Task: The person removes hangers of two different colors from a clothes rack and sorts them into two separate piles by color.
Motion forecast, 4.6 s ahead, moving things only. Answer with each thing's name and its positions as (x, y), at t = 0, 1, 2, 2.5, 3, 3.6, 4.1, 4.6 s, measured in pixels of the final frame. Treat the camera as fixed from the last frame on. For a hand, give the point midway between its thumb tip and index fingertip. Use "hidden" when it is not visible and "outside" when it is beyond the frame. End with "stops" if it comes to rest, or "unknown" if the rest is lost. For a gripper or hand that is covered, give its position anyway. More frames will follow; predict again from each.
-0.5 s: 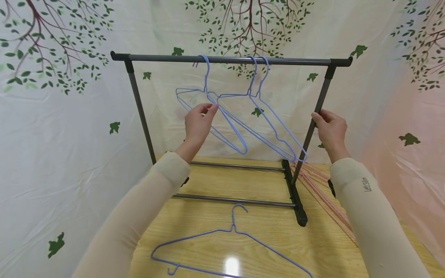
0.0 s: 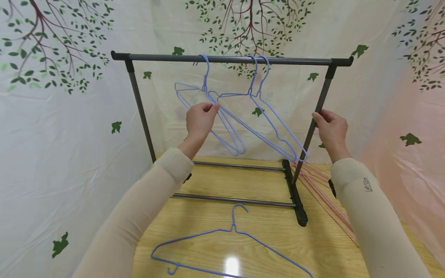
blue wire hanger: (207, 115) (200, 115) (193, 111) (184, 106) (170, 106) (163, 113) (158, 127) (163, 146)
left hand: (218, 106) (202, 108) (193, 106) (181, 104) (171, 103) (158, 114) (152, 130) (156, 146)

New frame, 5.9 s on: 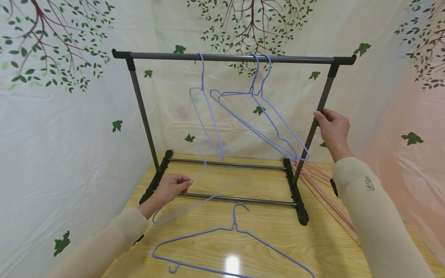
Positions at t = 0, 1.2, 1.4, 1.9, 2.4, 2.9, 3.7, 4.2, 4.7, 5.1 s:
blue wire hanger: (207, 186) (231, 234) (232, 234) (235, 243) (235, 244) (231, 236) stops
left hand: (193, 184) (213, 219) (214, 219) (217, 224) (215, 221) (211, 190) (195, 120) (205, 104) (213, 99) (214, 102)

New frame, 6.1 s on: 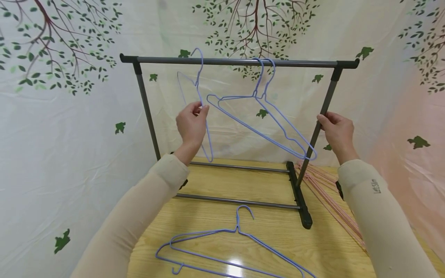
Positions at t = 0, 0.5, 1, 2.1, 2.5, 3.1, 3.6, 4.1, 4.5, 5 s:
blue wire hanger: (197, 109) (196, 119) (191, 130) (200, 151) (206, 161) (214, 183) (225, 197) (232, 214) (235, 225) (237, 241)
left hand: (206, 104) (203, 116) (195, 129) (184, 146) (187, 153) (198, 170) (209, 183) (215, 197) (218, 207) (220, 219)

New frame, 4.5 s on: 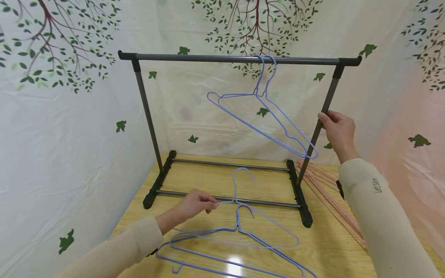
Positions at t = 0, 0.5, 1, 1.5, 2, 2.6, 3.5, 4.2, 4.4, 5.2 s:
blue wire hanger: (235, 224) (237, 240) (237, 247) (236, 248) (237, 251) stops
left hand: (218, 206) (220, 218) (220, 224) (221, 233) (216, 234) (220, 234) (223, 191) (242, 131) (250, 122) (272, 114)

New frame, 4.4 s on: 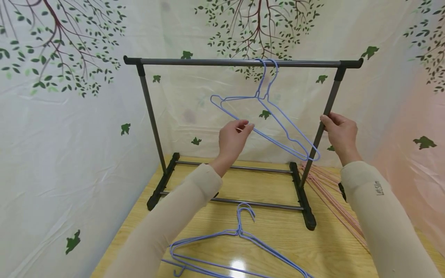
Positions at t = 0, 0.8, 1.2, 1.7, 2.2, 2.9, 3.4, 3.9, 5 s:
blue hanger with notched shoulders: (259, 119) (259, 119) (260, 119) (257, 119) (247, 118) (219, 115) (201, 124) (193, 134) (196, 158)
left hand: (252, 124) (274, 116) (277, 116) (273, 116) (262, 114) (237, 119) (213, 131) (194, 141) (177, 158)

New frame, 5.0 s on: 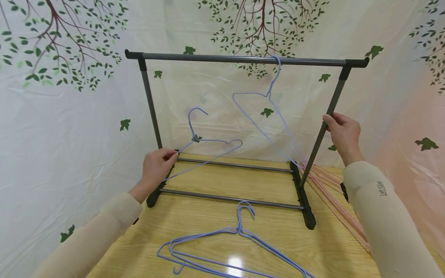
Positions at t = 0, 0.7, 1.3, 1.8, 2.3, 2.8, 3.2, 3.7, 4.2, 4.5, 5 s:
blue hanger with notched shoulders: (197, 154) (219, 184) (233, 213) (239, 244) (237, 251) stops
left hand: (178, 154) (199, 176) (213, 199) (221, 225) (218, 233) (215, 234) (215, 231) (219, 216) (237, 167) (256, 141) (278, 112)

